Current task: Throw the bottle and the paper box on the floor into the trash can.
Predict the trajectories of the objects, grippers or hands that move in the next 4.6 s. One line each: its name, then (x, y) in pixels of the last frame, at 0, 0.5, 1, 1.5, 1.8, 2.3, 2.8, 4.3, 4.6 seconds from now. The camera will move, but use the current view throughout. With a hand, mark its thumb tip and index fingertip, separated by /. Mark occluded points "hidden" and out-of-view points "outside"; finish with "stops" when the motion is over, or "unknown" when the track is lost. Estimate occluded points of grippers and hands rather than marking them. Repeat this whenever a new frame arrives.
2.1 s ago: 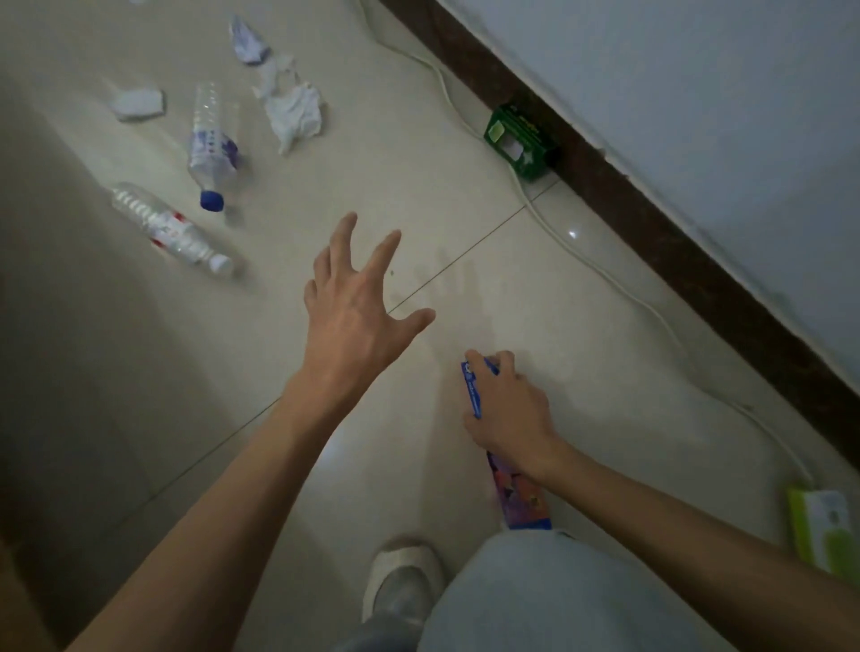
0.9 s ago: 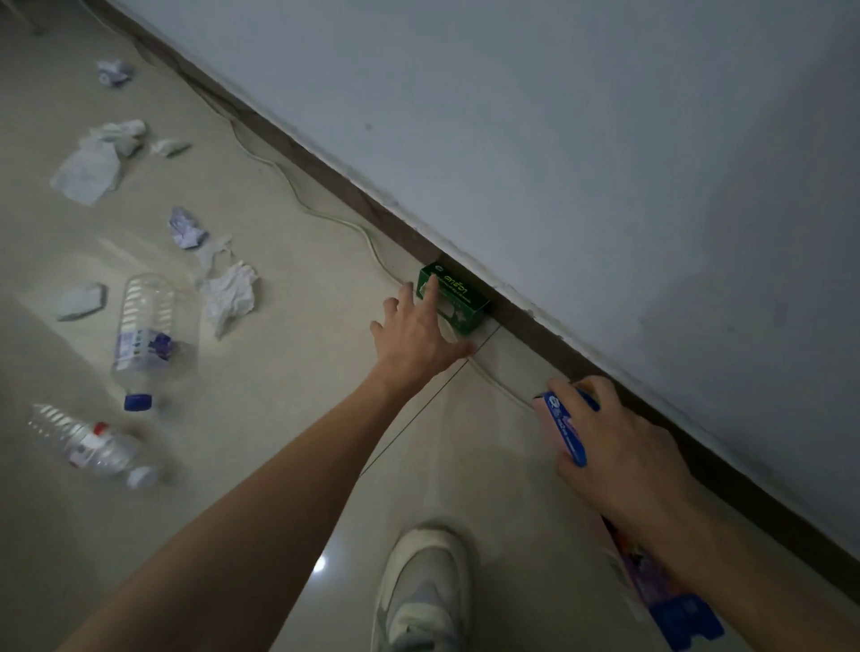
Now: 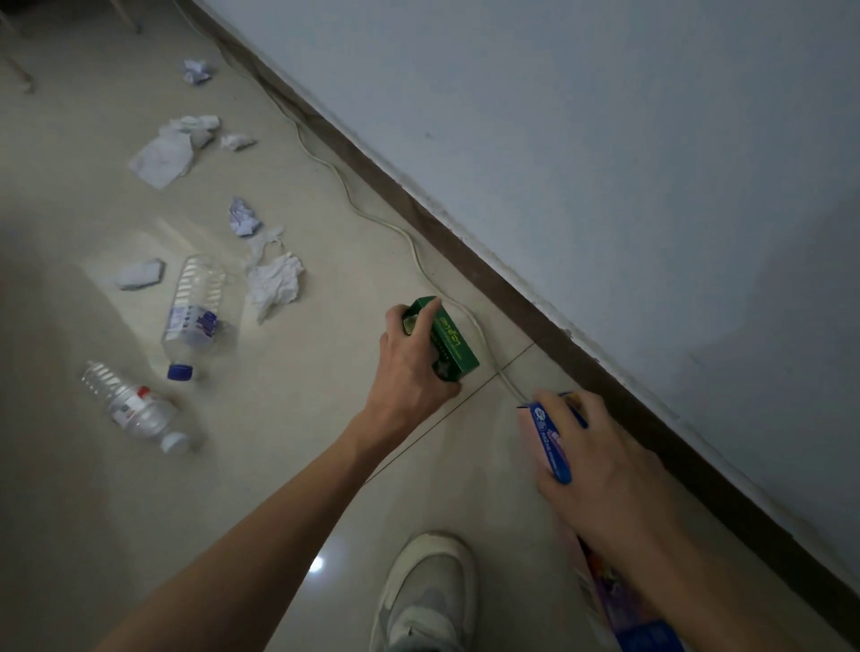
small green box: (441, 339) (282, 219) hidden hidden hidden hidden hidden hidden hidden
left hand: (461, 388)/(437, 302) (294, 337)/(300, 158) unknown
right hand: (529, 461)/(540, 381) (436, 352)/(488, 156) unknown

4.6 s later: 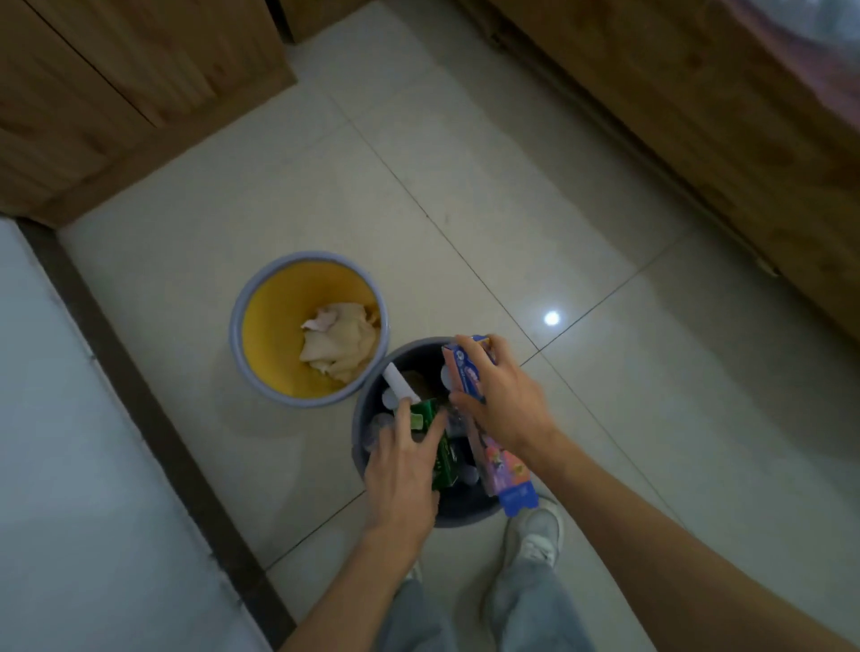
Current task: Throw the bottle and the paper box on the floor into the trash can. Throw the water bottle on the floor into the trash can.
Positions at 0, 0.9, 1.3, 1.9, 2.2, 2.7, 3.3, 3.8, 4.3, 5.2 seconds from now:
pink and blue cookie box: (486, 425) (539, 463) stops
small green box: (433, 442) (468, 472) stops

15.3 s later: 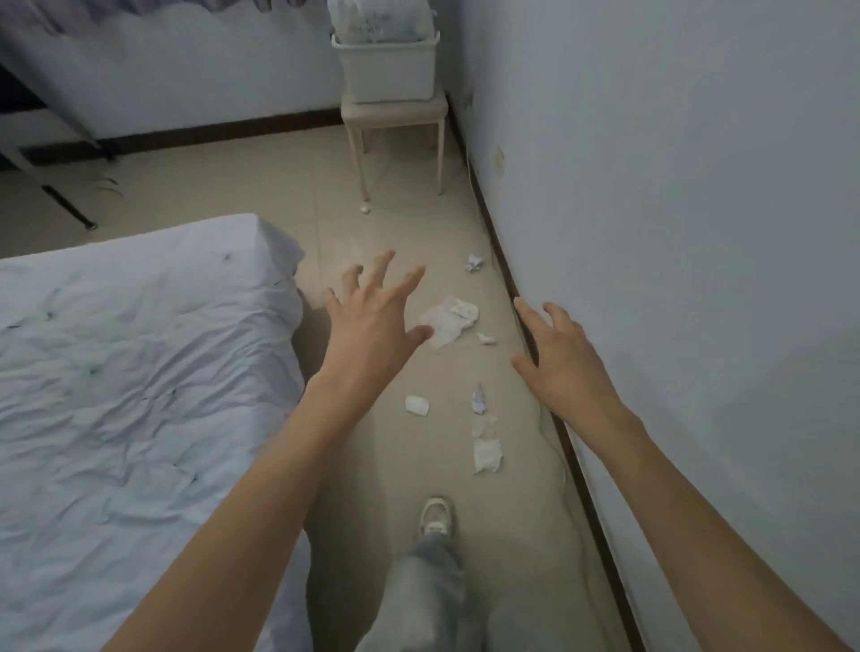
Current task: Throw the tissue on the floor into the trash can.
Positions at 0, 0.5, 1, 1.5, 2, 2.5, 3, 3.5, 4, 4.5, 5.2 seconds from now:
small folded white tissue: (417, 405) (417, 405) (417, 405) (424, 411) (446, 441) (452, 456) (458, 415) (386, 408) hidden hidden hidden
crumpled white tissue: (486, 449) (486, 449) (486, 449) (484, 451) (483, 463) (491, 463) (498, 421) (483, 385) outside hidden hidden
left hand: (430, 326)/(418, 260) (429, 396)/(424, 364) (433, 422)/(428, 398) (438, 427)/(436, 410) (447, 453)/(453, 443) (452, 459)/(458, 454) (462, 418)/(466, 409) (400, 420)/(402, 384) unknown
right hand: (520, 351)/(523, 300) (492, 423)/(497, 388) (479, 460)/(479, 419) (480, 470)/(475, 427) (482, 472)/(480, 456) (491, 470)/(489, 464) (491, 431)/(496, 417) (488, 404)/(483, 369) outside unknown

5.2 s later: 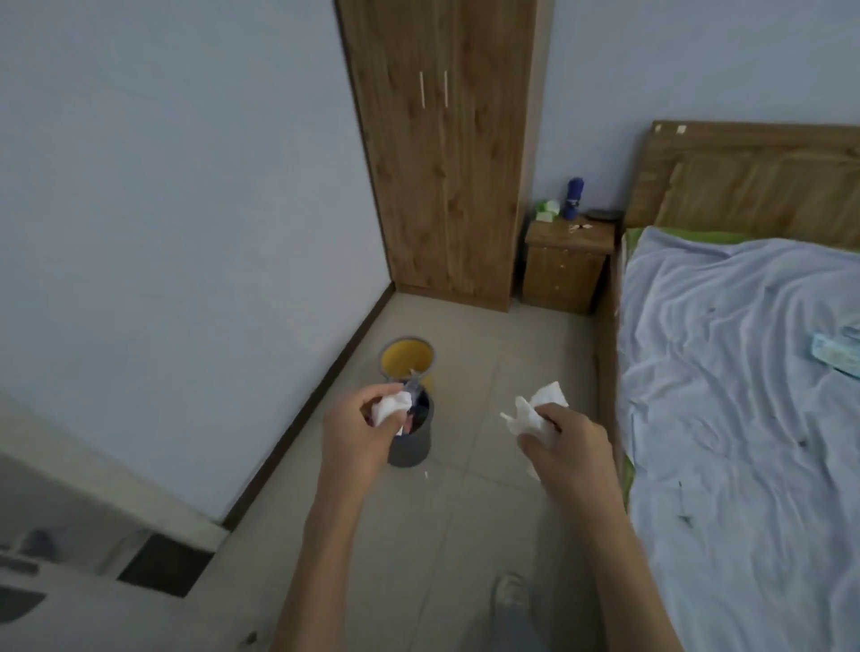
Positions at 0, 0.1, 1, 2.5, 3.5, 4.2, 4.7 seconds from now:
small folded white tissue: (391, 406) (382, 363) (381, 268) (394, 356) hidden hidden hidden
crumpled white tissue: (536, 415) (516, 358) (423, 256) (405, 354) hidden hidden hidden
yellow trash can with grey rim: (406, 359) (406, 359) (406, 359) (406, 359) (412, 271) (535, 216) (791, 380)
left hand: (405, 411)/(405, 390) (397, 365)/(393, 348) (386, 268)/(386, 261) (394, 360)/(386, 344) (386, 274)/(385, 258) (491, 214)/(508, 174) (703, 329)/(798, 279)
right hand: (526, 437)/(529, 426) (515, 378)/(515, 369) (425, 269)/(427, 266) (419, 349)/(417, 330) (442, 283)/(443, 265) (586, 226)/(608, 210) outside

